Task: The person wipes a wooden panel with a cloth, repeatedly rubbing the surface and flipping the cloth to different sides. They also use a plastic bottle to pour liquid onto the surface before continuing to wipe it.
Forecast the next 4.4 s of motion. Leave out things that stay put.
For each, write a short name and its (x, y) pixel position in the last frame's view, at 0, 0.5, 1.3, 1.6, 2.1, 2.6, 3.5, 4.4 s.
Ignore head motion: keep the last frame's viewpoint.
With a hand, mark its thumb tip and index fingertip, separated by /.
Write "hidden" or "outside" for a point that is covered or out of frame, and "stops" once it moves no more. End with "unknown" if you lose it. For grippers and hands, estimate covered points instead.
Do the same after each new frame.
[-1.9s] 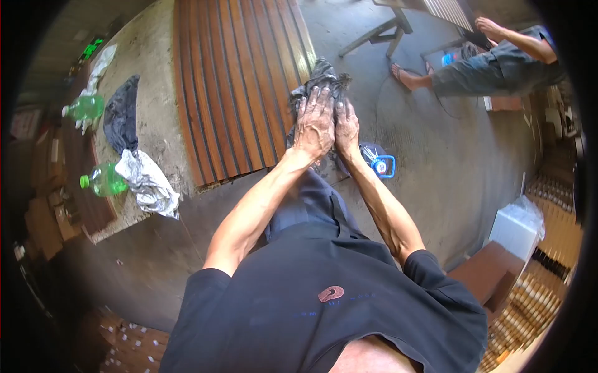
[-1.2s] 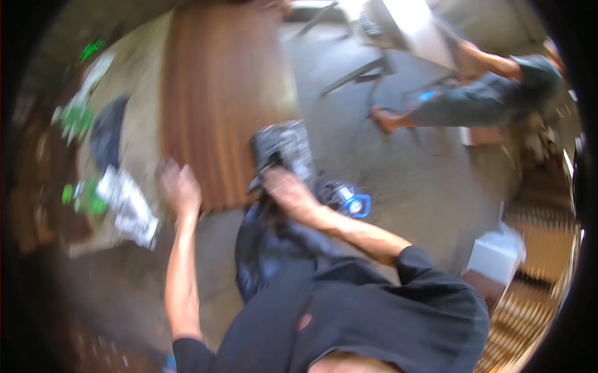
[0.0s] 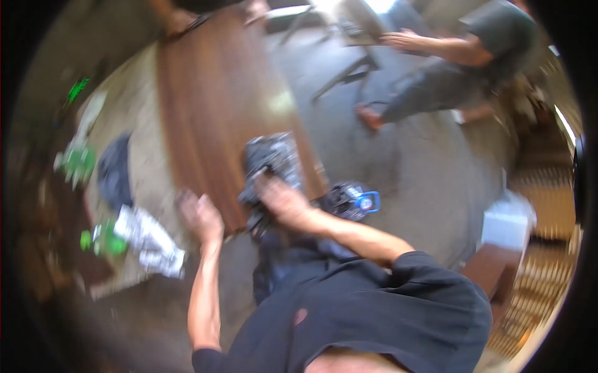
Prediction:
stained grey wiping cloth: (271, 171) (241, 132) (244, 99) (263, 178) (183, 138) (183, 158) (183, 127) (194, 121)
left hand: (204, 199)/(187, 191) (203, 200)/(183, 193) (199, 206)/(181, 198) (210, 219)/(184, 209) (204, 220)/(184, 212) (199, 228)/(180, 220) (205, 226)/(187, 219) (204, 230)/(191, 222)
right hand: (269, 206)/(256, 186) (238, 147)/(226, 130) (238, 105)/(235, 90) (264, 200)/(252, 182) (174, 146)/(167, 132) (183, 175)/(170, 165) (179, 137)/(170, 122) (193, 128)/(186, 112)

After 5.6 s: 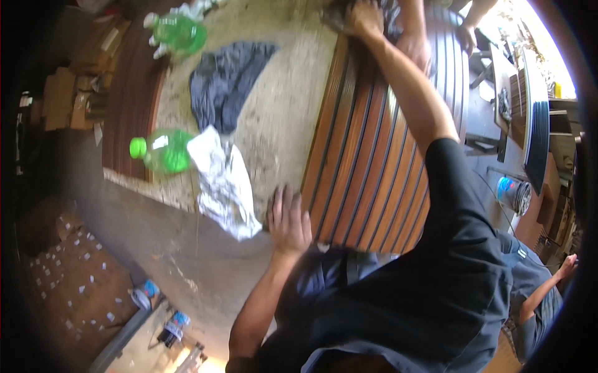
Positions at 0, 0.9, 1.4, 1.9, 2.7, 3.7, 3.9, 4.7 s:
stained grey wiping cloth: (360, 17) (376, 228) (326, 206) (323, 203) (338, 227) (346, 212) (343, 213) (440, 322)
left hand: (304, 212)/(296, 194) (282, 197)/(279, 181) (292, 219)/(292, 210) (295, 219)/(293, 207) (301, 225)/(310, 208) (296, 193)/(291, 174) (289, 192)/(285, 180) (255, 363)/(62, 270)
right hand: (342, 12)/(352, 0) (386, 232)/(385, 213) (318, 224)/(309, 209) (320, 226)/(309, 212) (384, 219)/(366, 214) (396, 221)/(391, 213) (399, 218)/(407, 195) (480, 288)/(511, 263)

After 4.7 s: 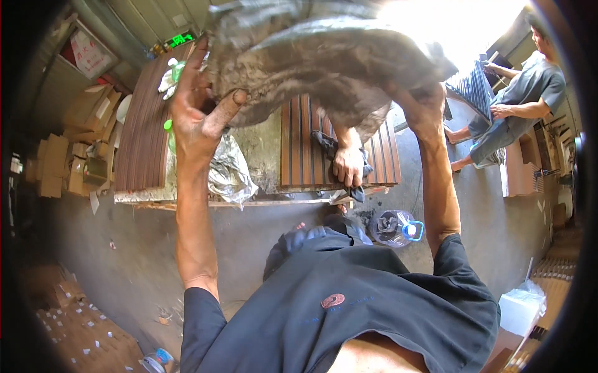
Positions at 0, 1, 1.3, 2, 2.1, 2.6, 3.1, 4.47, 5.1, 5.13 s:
stained grey wiping cloth: (322, 61) (303, 133) (317, 169) (314, 151) (315, 149) (338, 159) (345, 164) (374, 137) (382, 175) (383, 173)
left hand: (248, 84)/(210, 36) (257, 142)/(260, 121) (280, 207)/(290, 192) (258, 130)/(259, 122) (261, 126)/(262, 119) (309, 130)/(298, 125) (362, 183)/(359, 162) (300, 163)/(294, 141) stops
right hand: (382, 85)/(380, 60) (355, 115)/(352, 101) (362, 163)/(353, 156) (364, 133)/(353, 133) (358, 136)/(348, 134) (349, 152)/(346, 147) (361, 166)/(348, 160) (360, 148)/(365, 129) (368, 190)/(372, 168) (368, 182)/(373, 160)

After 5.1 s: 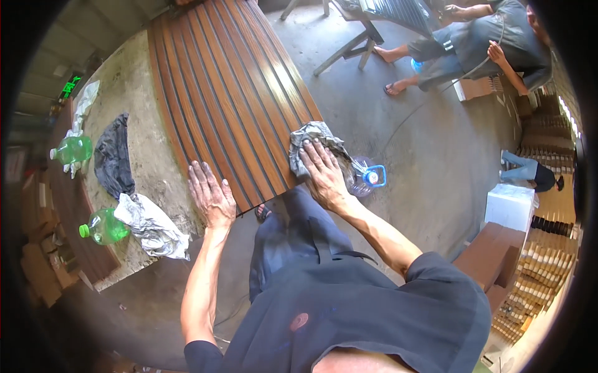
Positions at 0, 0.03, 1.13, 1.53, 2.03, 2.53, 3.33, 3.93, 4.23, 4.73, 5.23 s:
stained grey wiping cloth: (317, 152) (317, 148) (294, 135) (264, 40) (295, 91) (308, 128) (246, 125) (232, 108) (231, 107) (190, 96) (189, 109)
right hand: (306, 175)/(301, 149) (303, 164)/(299, 138) (282, 158)/(272, 133) (249, 51)/(249, 33) (285, 110)/(277, 83) (303, 150)/(289, 124) (240, 149)/(227, 128) (229, 131)/(210, 118) (232, 130)/(215, 114) (184, 123)/(170, 111) (197, 133)/(185, 130)

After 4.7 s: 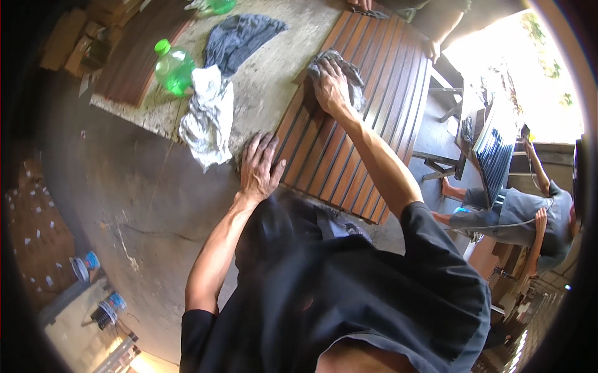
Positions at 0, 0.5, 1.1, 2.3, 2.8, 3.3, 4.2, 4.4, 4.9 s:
stained grey wiping cloth: (337, 80) (329, 86) (292, 149) (353, 38) (305, 111) (319, 130) (346, 192) (373, 166) (371, 189)
left hand: (280, 162)/(273, 140) (274, 186)/(266, 151) (258, 181)/(256, 149) (282, 155)/(278, 133) (273, 146)/(270, 129) (280, 148)/(280, 129) (270, 146)/(273, 128) stops
right hand: (312, 89)/(313, 70) (312, 106)/(307, 93) (286, 166)/(274, 149) (336, 38)/(342, 25) (294, 123)/(298, 101) (295, 130)/(309, 111) (326, 190)/(341, 171) (361, 162)/(375, 147) (356, 190)/(374, 176)

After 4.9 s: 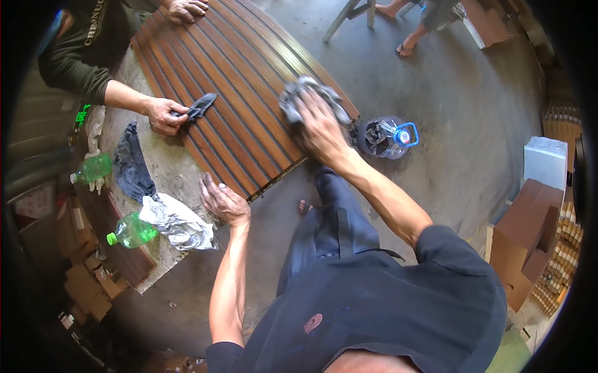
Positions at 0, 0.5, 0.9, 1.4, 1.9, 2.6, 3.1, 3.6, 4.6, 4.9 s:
stained grey wiping cloth: (312, 105) (301, 95) (305, 101) (301, 88) (302, 77) (313, 95) (300, 81) (295, 81) (292, 89) (301, 97)
left hand: (221, 185)/(207, 173) (218, 184)/(204, 173) (221, 184)/(207, 173) (221, 186)/(210, 177) (222, 186)/(210, 177) (224, 197)/(212, 190) (227, 200)/(217, 191) (228, 197)/(217, 188) (227, 196)/(215, 187) (226, 201)/(215, 192)
right hand: (304, 121)/(298, 96) (293, 110)/(284, 87) (299, 107)/(289, 86) (290, 94)/(283, 74) (299, 82)/(286, 65) (309, 102)/(299, 81) (299, 84)/(286, 66) (294, 83)/(284, 65) (291, 107)/(281, 83) (294, 108)/(284, 82)

